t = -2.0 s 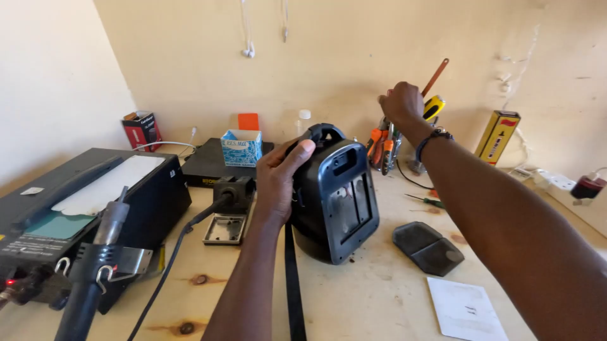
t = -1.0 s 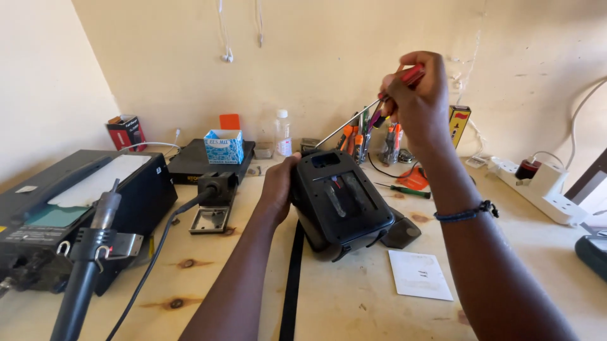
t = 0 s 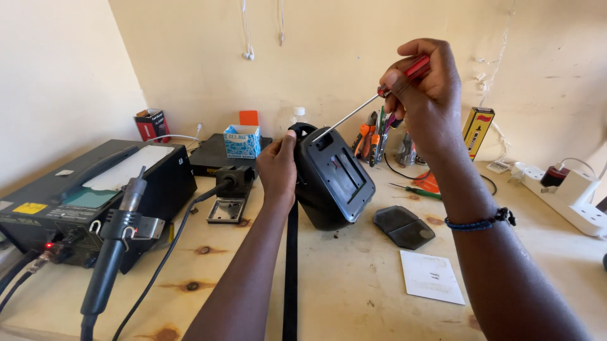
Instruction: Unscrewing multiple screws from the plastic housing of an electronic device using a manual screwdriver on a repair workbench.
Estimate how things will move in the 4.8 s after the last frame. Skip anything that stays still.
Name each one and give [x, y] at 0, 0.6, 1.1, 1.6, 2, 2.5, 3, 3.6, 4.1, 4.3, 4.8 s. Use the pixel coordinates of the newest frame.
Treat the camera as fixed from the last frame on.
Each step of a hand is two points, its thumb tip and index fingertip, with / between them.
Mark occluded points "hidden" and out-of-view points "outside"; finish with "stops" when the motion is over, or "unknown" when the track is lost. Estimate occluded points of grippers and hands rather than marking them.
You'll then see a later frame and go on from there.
red-handled screwdriver: [377, 96] [381, 99] [390, 105] [376, 118] [377, 119] [378, 116] [383, 114] [391, 119] [389, 116] [388, 118] [395, 119]
left hand: [291, 133]/[283, 162] [292, 133]/[299, 150] [312, 139]/[306, 136] [318, 134]/[311, 134] [313, 137]/[311, 139] [296, 145]/[305, 151] [309, 142]/[315, 134] [316, 140]/[315, 128] [316, 140]/[314, 127] [315, 140]/[313, 128] [318, 144]/[321, 132]
right hand: [391, 74]/[400, 55] [396, 77]/[406, 64] [403, 94]/[408, 89] [389, 92]/[386, 97] [389, 99]/[388, 94] [399, 95]/[400, 97] [405, 108]/[402, 94] [401, 84]/[403, 99] [403, 100]/[403, 88] [396, 111]/[403, 91] [406, 89]/[412, 101]

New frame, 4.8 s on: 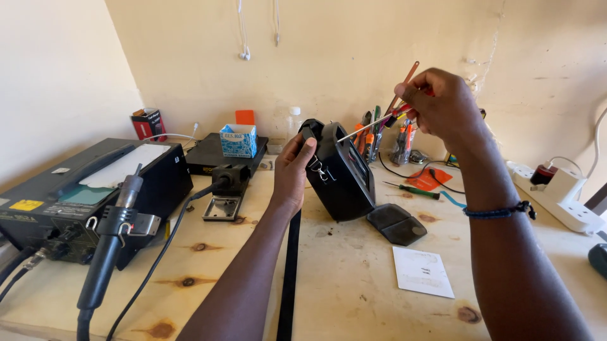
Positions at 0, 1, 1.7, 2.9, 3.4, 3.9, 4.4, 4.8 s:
black portable speaker with strap: [339, 171] [335, 171] [318, 175] [330, 184] [330, 184] [312, 182] [305, 167] [309, 167]
red-handled screwdriver: [389, 116] [400, 106] [417, 118] [425, 145] [424, 121] [350, 126] [360, 119] [369, 119]
left hand: [313, 141]/[317, 129] [305, 140]/[305, 131] [279, 147]/[280, 149] [398, 201]/[396, 210] [315, 142]/[318, 141] [266, 159]/[268, 162] [267, 137]/[263, 132] [269, 138]/[260, 132]
right hand: [400, 86]/[406, 98] [419, 92]/[429, 79] [433, 101]/[437, 91] [432, 125]/[431, 118] [434, 106]/[442, 98] [355, 109]/[363, 100] [369, 102]/[377, 92] [379, 100]/[386, 91]

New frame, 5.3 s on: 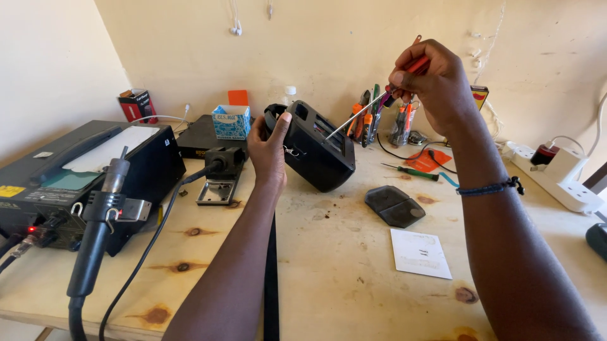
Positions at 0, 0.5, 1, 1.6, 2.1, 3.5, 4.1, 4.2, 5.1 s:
black portable speaker with strap: [316, 147] [320, 146] [315, 147] [320, 148] [323, 150] [328, 151] stops
red-handled screwdriver: [381, 97] [369, 108] [365, 110] [366, 108] [367, 110] [369, 110] [368, 108] [369, 110] [383, 99]
left hand: [286, 115]/[281, 118] [299, 121]/[276, 109] [297, 122]/[286, 111] stops
right hand: [392, 78]/[399, 68] [372, 99]/[373, 92] [373, 89]/[365, 89] [381, 94]/[375, 82] [377, 105]/[375, 90] [378, 80]/[369, 89] [372, 108]/[375, 88] [360, 86]/[379, 90] [399, 87]/[399, 69]

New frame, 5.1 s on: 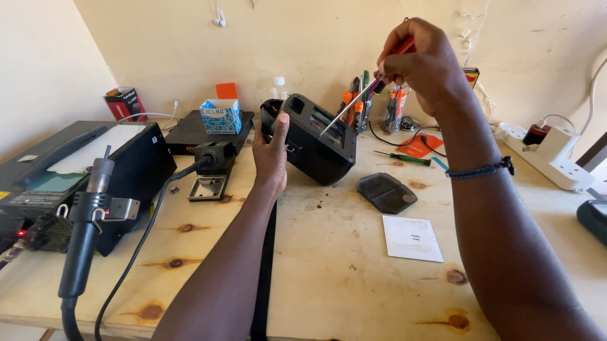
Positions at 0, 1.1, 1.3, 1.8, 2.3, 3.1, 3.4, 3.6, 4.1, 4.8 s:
red-handled screwdriver: [371, 84] [403, 115] [405, 116] [404, 112] [389, 89] [380, 89] [378, 93] [375, 99] [377, 103] [380, 106]
left hand: [284, 118]/[276, 109] [274, 137]/[256, 124] [352, 143]/[358, 139] [387, 175]/[385, 174] [323, 125]/[327, 125] [256, 132]/[263, 136] [254, 126]/[256, 122] [255, 123]/[249, 119] [259, 121]/[253, 115] [263, 117]/[254, 111]
right hand: [386, 71]/[386, 52] [411, 83]/[407, 78] [417, 84]/[414, 75] [413, 82]/[406, 81] [405, 67]/[404, 58] [393, 74]/[390, 63] [391, 76]/[387, 68] [383, 86]/[380, 77] [369, 87]/[370, 91] [382, 86]/[379, 92]

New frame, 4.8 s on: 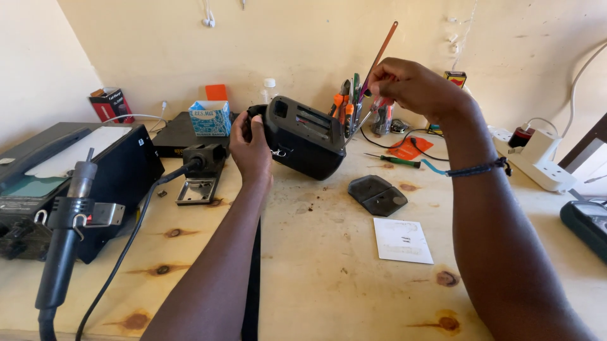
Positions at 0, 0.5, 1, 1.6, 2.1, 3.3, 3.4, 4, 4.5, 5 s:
red-handled screwdriver: [372, 108] [371, 106] [369, 105] [372, 108] [372, 107] [370, 107] [370, 110] [370, 106] [385, 93] [400, 120]
left hand: [255, 119]/[246, 112] [254, 120]/[245, 114] [253, 120]/[244, 115] [253, 121]/[243, 113] [253, 121]/[243, 113] [252, 122]/[244, 115] [254, 121]/[245, 115] [254, 123]/[246, 117] [252, 126]/[244, 121] [244, 139]/[246, 141]
right hand: [374, 88]/[371, 94] [372, 82]/[371, 90] [377, 90]/[367, 90] [373, 111]/[370, 93] [372, 108]/[369, 89] [387, 100]/[374, 94] [366, 105]/[378, 96] [377, 95]/[371, 91] [398, 75]/[397, 65] [413, 90]/[400, 94]

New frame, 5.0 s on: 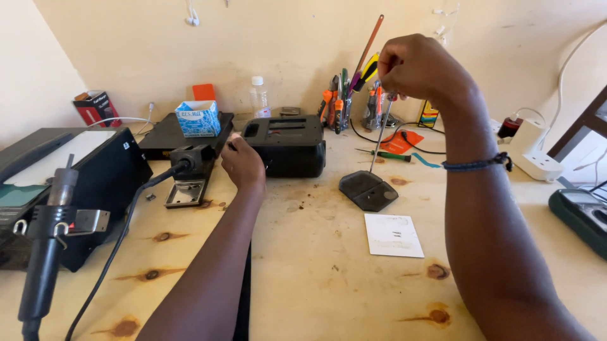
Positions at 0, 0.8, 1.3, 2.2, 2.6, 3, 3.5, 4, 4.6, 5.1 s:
black portable speaker with strap: [285, 146] [290, 144] [290, 144] [285, 139] [285, 138] [291, 136] stops
red-handled screwdriver: [387, 114] [382, 117] [365, 76] [355, 84] [355, 81] [356, 84] [348, 99] [351, 98] [352, 93] [353, 94]
left hand: [231, 138]/[235, 140] [367, 177]/[367, 181] [268, 116]/[273, 114] [239, 144]/[232, 153] [240, 149]/[234, 158] [243, 146]/[238, 155] [246, 141]/[239, 154] [245, 143]/[244, 141] stops
right hand: [398, 83]/[385, 88] [389, 91]/[380, 92] [378, 61]/[374, 54] [369, 63]/[367, 56] [361, 68]/[359, 62] [360, 72]/[357, 69] [347, 70]/[354, 79] [345, 74]/[357, 76] [368, 87]/[347, 85] [351, 99]/[349, 82]

